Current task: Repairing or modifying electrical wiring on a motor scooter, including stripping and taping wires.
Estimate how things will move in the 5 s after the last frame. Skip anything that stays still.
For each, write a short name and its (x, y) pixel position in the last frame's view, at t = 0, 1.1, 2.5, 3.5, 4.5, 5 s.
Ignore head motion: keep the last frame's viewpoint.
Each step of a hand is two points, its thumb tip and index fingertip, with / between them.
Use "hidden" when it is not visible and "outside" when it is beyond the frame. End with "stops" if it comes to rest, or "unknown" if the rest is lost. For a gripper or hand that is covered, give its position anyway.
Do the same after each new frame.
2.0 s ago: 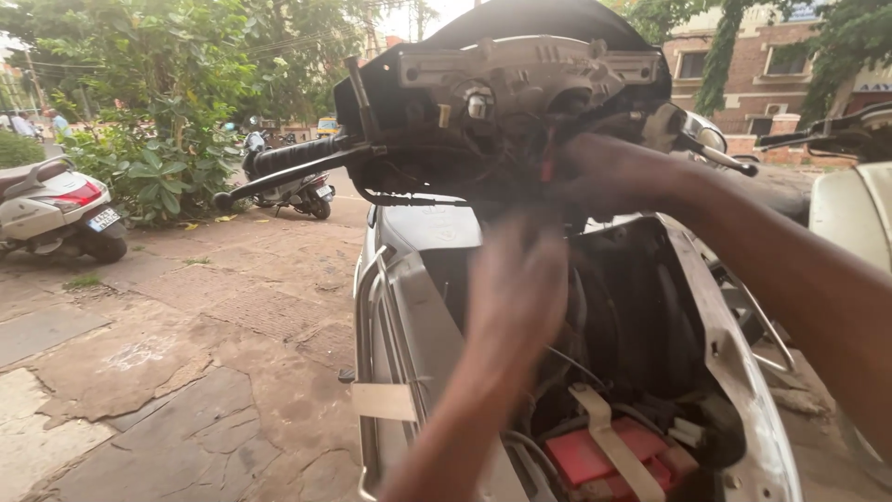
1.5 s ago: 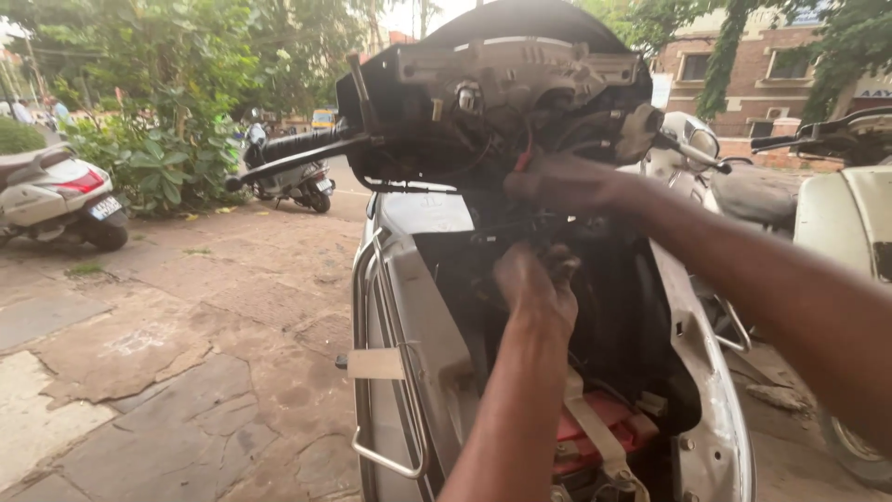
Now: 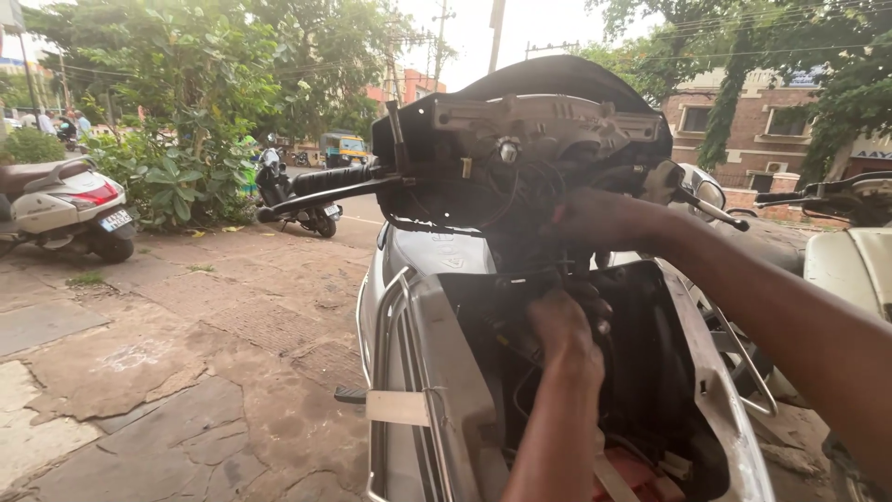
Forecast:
thin red and black wires: hidden (555, 309) (574, 336) (575, 297) (588, 312) (575, 327)
headlight bulb with socket: (509, 151) (509, 151) (509, 151) (509, 151) (563, 150) (551, 169)
left hand: (555, 285)/(578, 280) (548, 339)/(578, 349) (618, 416)/(605, 425) (487, 179)/(491, 161) (533, 188)/(520, 180) (547, 204)/(533, 164)
right hand: (546, 234)/(563, 252) (594, 248)/(591, 235) (601, 290)/(612, 281) unknown

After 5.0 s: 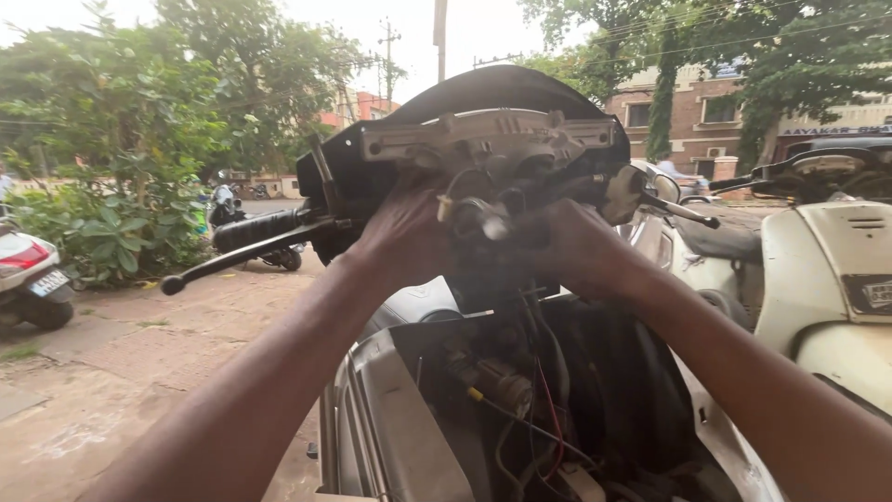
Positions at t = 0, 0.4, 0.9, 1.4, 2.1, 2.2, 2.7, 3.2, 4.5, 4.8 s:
thin red and black wires: (544, 383) (564, 390) (549, 341) (559, 346) (529, 330) (533, 317) (538, 332) (542, 327) (533, 334) (533, 333)
headlight bulb with socket: (488, 220) (492, 239) stops
left hand: (497, 249)/(479, 207) (469, 244)/(481, 223) (497, 252)/(478, 224) (505, 253)/(473, 219) (526, 340)/(522, 324) (529, 329)/(520, 320) (532, 331)/(523, 333) (540, 319)/(520, 327) (518, 315)/(521, 333) (519, 318)/(517, 319)
right hand: (498, 261)/(500, 243) (566, 313)/(577, 305) (524, 370)/(539, 355) (565, 351)/(594, 323) (533, 329)/(553, 305) (533, 323)/(555, 304) (556, 349)/(550, 330) (562, 354)/(555, 323) (552, 383)/(532, 342) (551, 361)/(569, 339)

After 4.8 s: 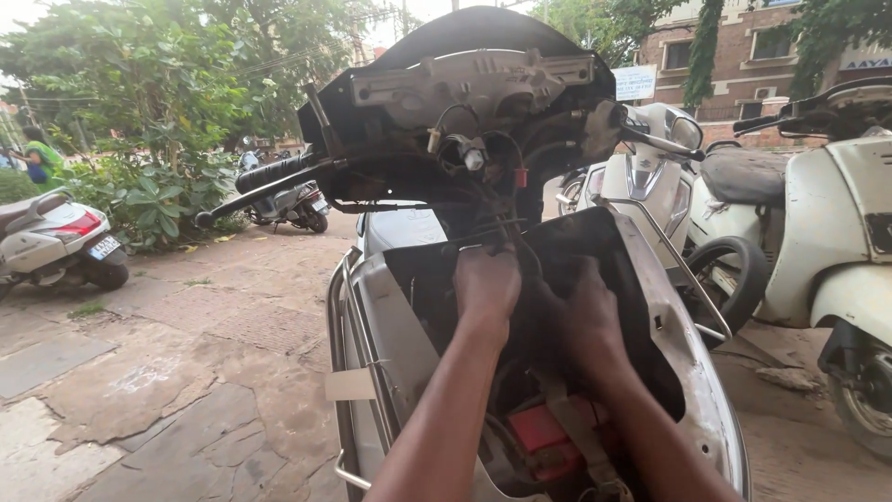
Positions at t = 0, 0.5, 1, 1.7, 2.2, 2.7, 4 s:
thin red and black wires: (523, 258) (528, 254) (522, 257) (516, 240) (514, 243) (550, 283) (519, 233)
left hand: (509, 244)/(508, 246) (508, 258)/(518, 259) (507, 264)/(523, 263) (506, 290)/(507, 277) (507, 214)/(532, 226) (485, 177)/(470, 194) (439, 145)/(447, 138)
right hand: (539, 283)/(558, 262) (540, 279)/(541, 260) (533, 268)/(533, 258) (529, 222)/(529, 228) (520, 313)/(508, 277) (711, 327)/(670, 310) (515, 223)/(514, 226)

